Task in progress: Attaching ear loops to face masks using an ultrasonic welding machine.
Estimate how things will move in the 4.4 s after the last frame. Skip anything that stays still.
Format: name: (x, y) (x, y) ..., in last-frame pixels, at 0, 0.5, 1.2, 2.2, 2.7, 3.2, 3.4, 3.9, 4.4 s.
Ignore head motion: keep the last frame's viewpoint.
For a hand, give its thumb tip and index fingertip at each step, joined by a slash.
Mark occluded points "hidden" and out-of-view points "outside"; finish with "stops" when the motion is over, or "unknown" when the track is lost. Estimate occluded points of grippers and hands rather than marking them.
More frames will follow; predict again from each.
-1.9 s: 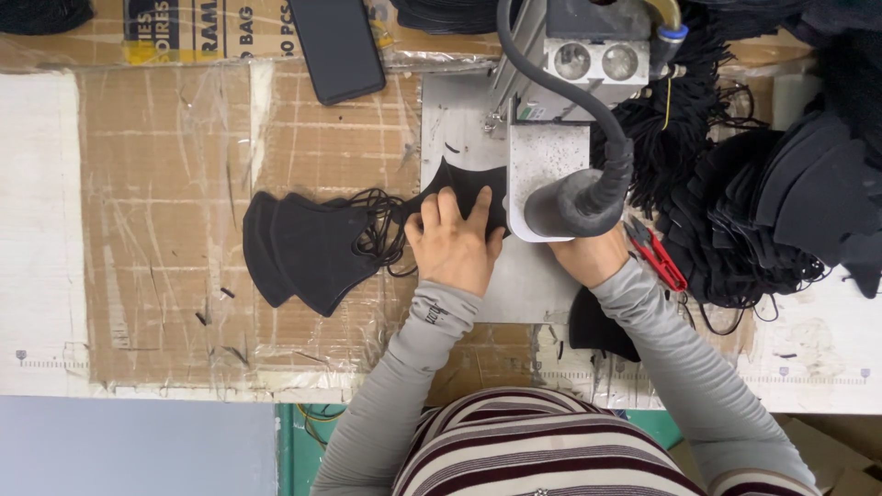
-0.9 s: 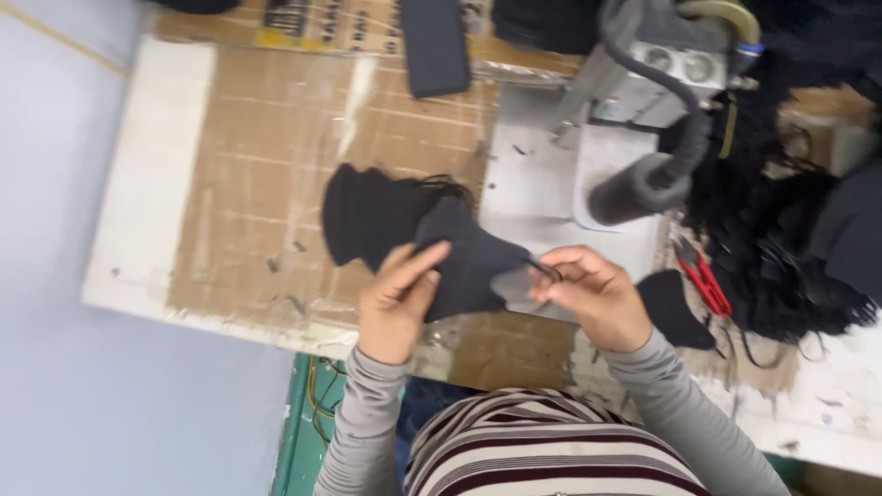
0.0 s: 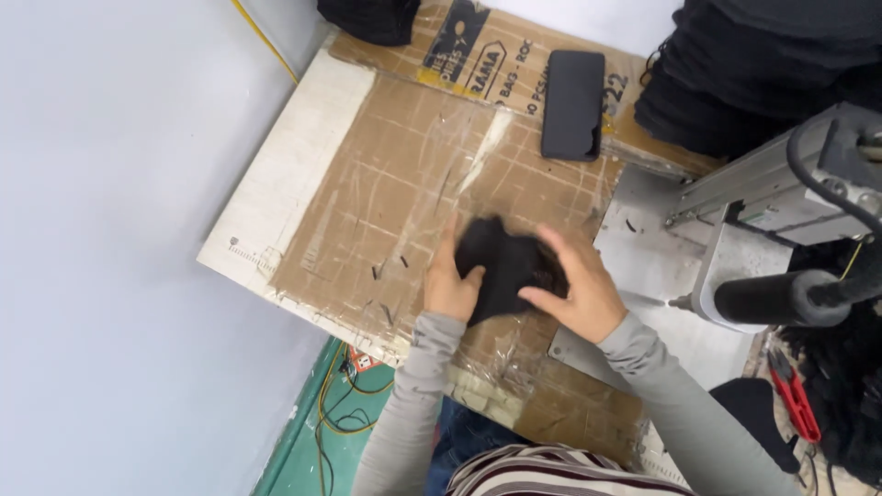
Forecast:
small stack of black face masks: (502, 267) (516, 297) outside hidden hidden hidden hidden hidden hidden
black face mask: (751, 416) (751, 416) (751, 416) (751, 416) outside outside outside outside (791, 390)
left hand: (481, 271)/(452, 212) (491, 294)/(489, 263) outside (567, 382)/(571, 361) (725, 440)/(723, 421) (697, 396)/(698, 348) (715, 400)/(706, 336) (683, 427)/(695, 423) (635, 405)/(654, 394)
right hand: (524, 293)/(540, 226) (520, 300)/(518, 265) (563, 336)/(558, 327) outside outside (742, 490)/(768, 455) (749, 480)/(760, 459) (779, 464)/(789, 454) (758, 403)/(762, 389)

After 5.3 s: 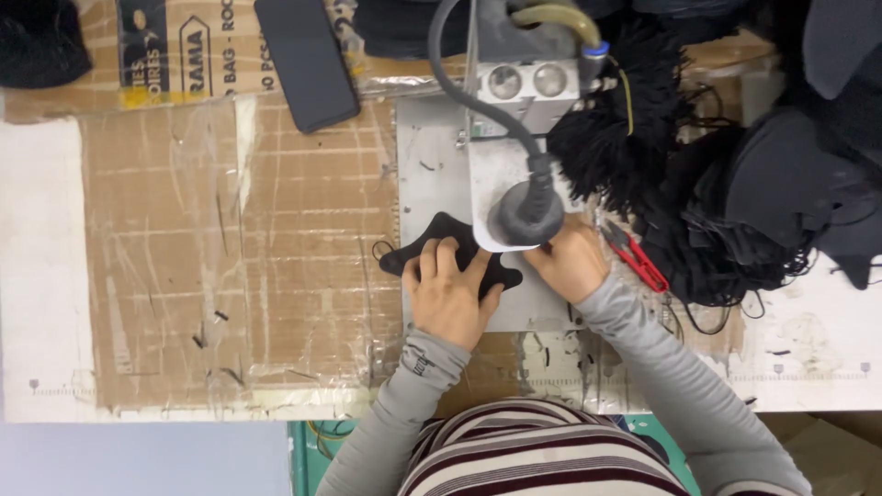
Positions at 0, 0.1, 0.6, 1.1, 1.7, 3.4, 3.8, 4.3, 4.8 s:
black face mask: (452, 258) (449, 257) (444, 246) (431, 223) (432, 219) (296, 228) (284, 260) stops
black face mask: hidden hidden hidden hidden hidden hidden (527, 306) (464, 271) (455, 256)
left hand: (498, 288)/(486, 243) (496, 288)/(485, 239) (491, 280)/(477, 236) (482, 256)/(462, 210) (483, 248)/(465, 202) (334, 265)/(312, 250) (480, 342)/(489, 323) (490, 296)/(473, 264) (499, 290)/(489, 245)
right hand: (524, 242)/(530, 232) (514, 239)/(517, 227) (522, 232)/(520, 224) (526, 253)/(527, 230) (517, 238)/(522, 224) (785, 306)/(779, 276) (574, 314)/(579, 300) (677, 86)/(687, 76) (611, 253)/(599, 240)

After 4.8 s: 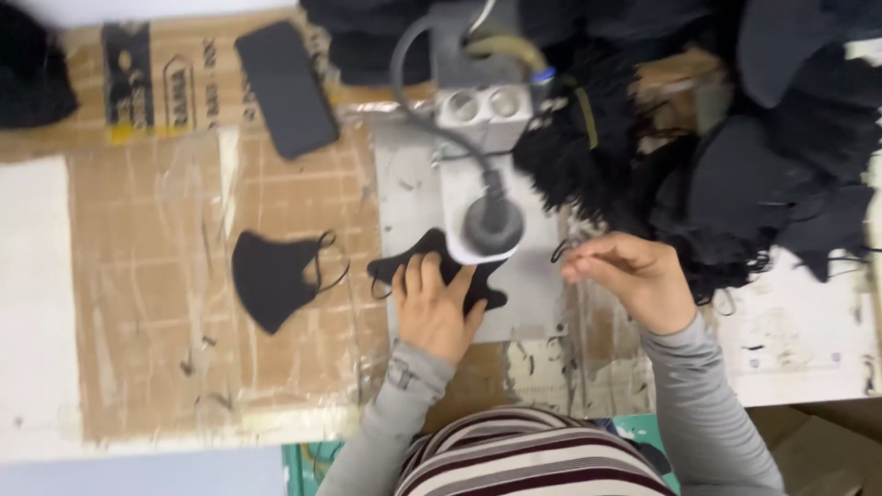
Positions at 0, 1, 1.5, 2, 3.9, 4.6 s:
black face mask: (438, 273) (421, 264) (424, 262) (420, 256) (258, 271) (264, 290)
left hand: (481, 304)/(470, 261) (480, 296)/(463, 252) (479, 294)/(462, 250) (479, 295)/(460, 246) (272, 284)/(236, 252) (533, 369)/(512, 314)
right hand: (583, 265)/(572, 253) (515, 253)/(511, 234) (507, 254)/(503, 237) (514, 258)/(516, 236) (713, 221)/(727, 200) (546, 344)/(555, 324)

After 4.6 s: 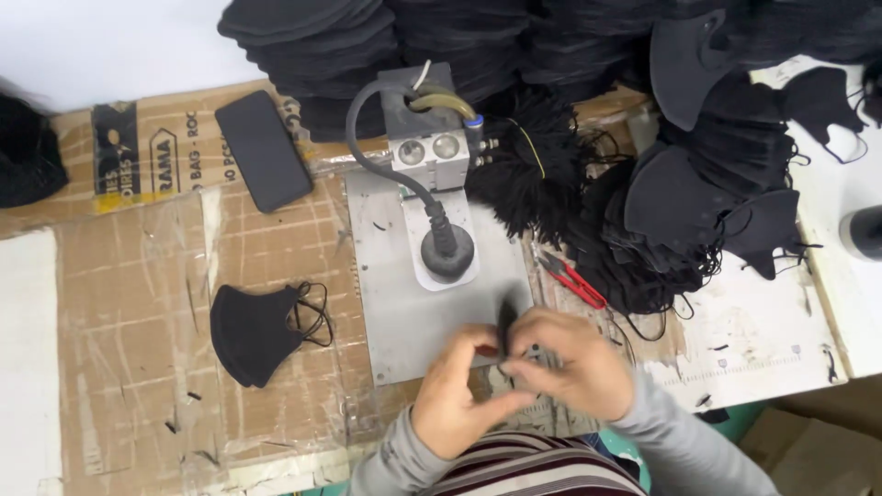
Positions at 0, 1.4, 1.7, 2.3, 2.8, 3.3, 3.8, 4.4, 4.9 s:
black face mask: (506, 331) (494, 316) (488, 323) (468, 333) (474, 344) (429, 313) (420, 304) (420, 300) (412, 274)
black elastic ear loop: hidden hidden hidden (530, 301) (530, 301) (494, 325) hidden hidden (501, 308)
left hand: (512, 387)/(490, 337) (450, 348)/(439, 322) (468, 329)/(451, 308) (470, 388)/(456, 347) (460, 385)/(457, 368) (448, 343)/(428, 307) (461, 326)/(448, 286) (461, 321)/(445, 280) (455, 299)/(434, 260)
right hand: (523, 363)/(529, 344) (632, 228)/(631, 225) (503, 330)/(508, 319) (481, 372)/(491, 368) (479, 381)/(480, 369) (504, 329)/(501, 321) (490, 289)/(486, 275) (484, 277)/(486, 266) (506, 304)/(493, 298)

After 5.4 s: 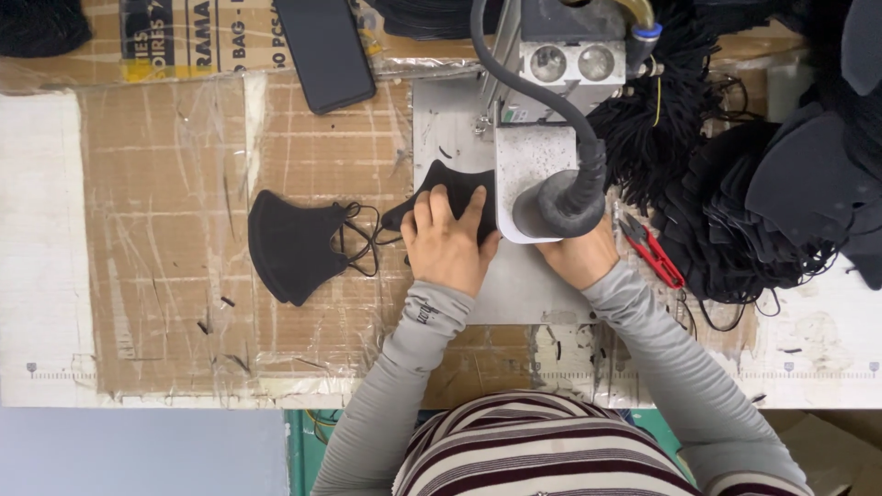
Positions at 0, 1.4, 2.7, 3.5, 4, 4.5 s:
black face mask: (451, 201) (293, 222) (284, 248) stops
black face mask: hidden hidden (516, 267) (462, 247) (456, 240) (448, 222)
left hand: (497, 235)/(480, 187) (290, 252)/(259, 212) (487, 315)/(503, 295) (502, 274)/(498, 227) (505, 273)/(490, 221) (495, 260)/(480, 207)
right hand: (535, 230)/(537, 205) (748, 195)/(766, 178) (590, 265)/(592, 257) (539, 231)/(538, 218) (529, 223)/(534, 207) (571, 266)/(559, 250)

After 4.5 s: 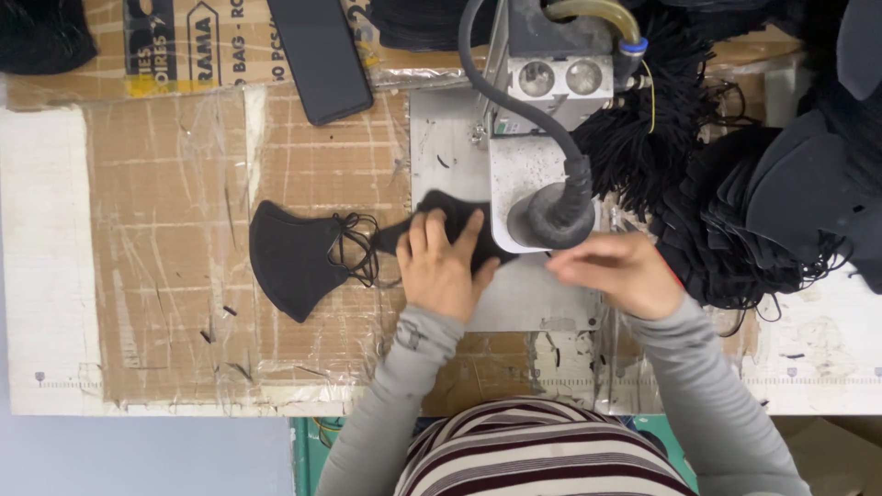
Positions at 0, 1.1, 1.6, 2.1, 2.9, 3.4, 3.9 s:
black face mask: (448, 230) (449, 205) (338, 259) (357, 273) (430, 291) (406, 293) (304, 254)
left hand: (495, 267)/(479, 214) (499, 241)/(466, 185) (331, 280)/(299, 235) (321, 290)/(306, 248) (398, 310)/(377, 261) (381, 305)/(359, 259) (316, 289)/(290, 259)
right hand: (570, 272)/(558, 257) (563, 238)/(564, 217) unknown

